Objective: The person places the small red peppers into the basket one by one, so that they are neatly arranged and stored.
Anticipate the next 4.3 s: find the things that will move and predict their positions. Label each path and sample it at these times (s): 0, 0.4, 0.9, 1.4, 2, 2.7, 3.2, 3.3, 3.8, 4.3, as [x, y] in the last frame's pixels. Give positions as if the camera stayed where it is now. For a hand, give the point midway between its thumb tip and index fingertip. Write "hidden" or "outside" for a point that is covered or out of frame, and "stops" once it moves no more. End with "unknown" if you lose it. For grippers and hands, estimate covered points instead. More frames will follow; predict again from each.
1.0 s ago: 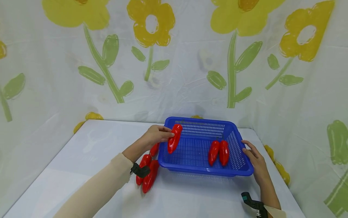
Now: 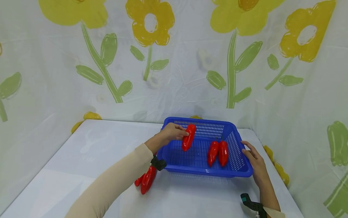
small red pepper: [189, 137] [193, 137] [199, 139] [200, 142] [201, 145] [203, 150] [204, 150] stops
left hand: [186, 134] [191, 134] [197, 136] [197, 139] [198, 142] [200, 147] [200, 147] [200, 147] [199, 144] [200, 142]

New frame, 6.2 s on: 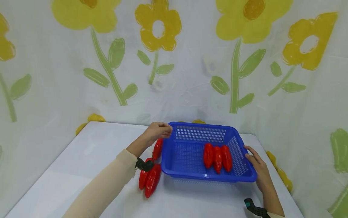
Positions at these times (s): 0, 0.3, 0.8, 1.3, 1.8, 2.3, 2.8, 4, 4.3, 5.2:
small red pepper: [158, 148] [158, 148] [158, 148] [158, 148] [160, 148] [159, 142] [156, 138] [177, 136] [183, 136] [194, 135]
left hand: [171, 131] [161, 133] [153, 140] [154, 147] [156, 149] [154, 143] [151, 138] [173, 136] [179, 136] [190, 135]

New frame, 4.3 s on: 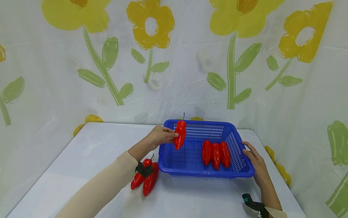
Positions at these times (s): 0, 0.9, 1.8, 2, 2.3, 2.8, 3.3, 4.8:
small red pepper: [179, 134] [191, 133] [193, 144] [194, 145] [195, 146] [196, 149] [197, 151] [197, 153]
left hand: [176, 135] [187, 133] [191, 144] [191, 145] [192, 147] [192, 148] [192, 149] [181, 136]

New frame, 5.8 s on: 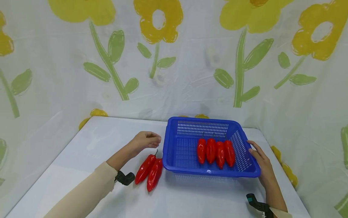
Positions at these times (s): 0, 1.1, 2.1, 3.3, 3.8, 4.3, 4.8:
small red pepper: [145, 169] [144, 170] [142, 159] [149, 144] [159, 141] [169, 139] [180, 137]
left hand: [159, 140] [144, 165] [139, 157] [146, 141] [155, 138] [166, 135] [175, 134]

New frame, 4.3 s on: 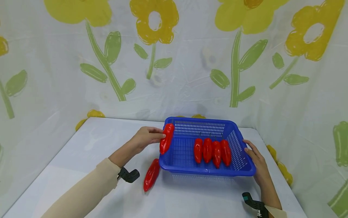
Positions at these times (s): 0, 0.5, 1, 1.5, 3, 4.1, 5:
small red pepper: [166, 139] [177, 137] [183, 138] [189, 140] [190, 149] stops
left hand: [163, 135] [172, 134] [179, 135] [186, 137] [185, 145] [189, 135] [167, 131]

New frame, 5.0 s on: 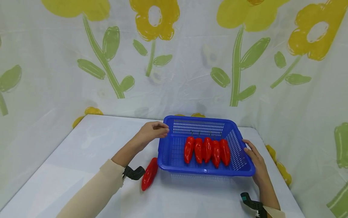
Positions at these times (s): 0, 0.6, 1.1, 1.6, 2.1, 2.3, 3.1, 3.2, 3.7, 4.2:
small red pepper: [150, 174] [150, 174] [150, 174] [149, 173] [148, 171] [146, 168] [143, 155] [145, 153] [155, 143] [167, 138]
left hand: [166, 130] [152, 147] [149, 163] [149, 167] [146, 166] [143, 163] [140, 149] [141, 147] [152, 137] [164, 132]

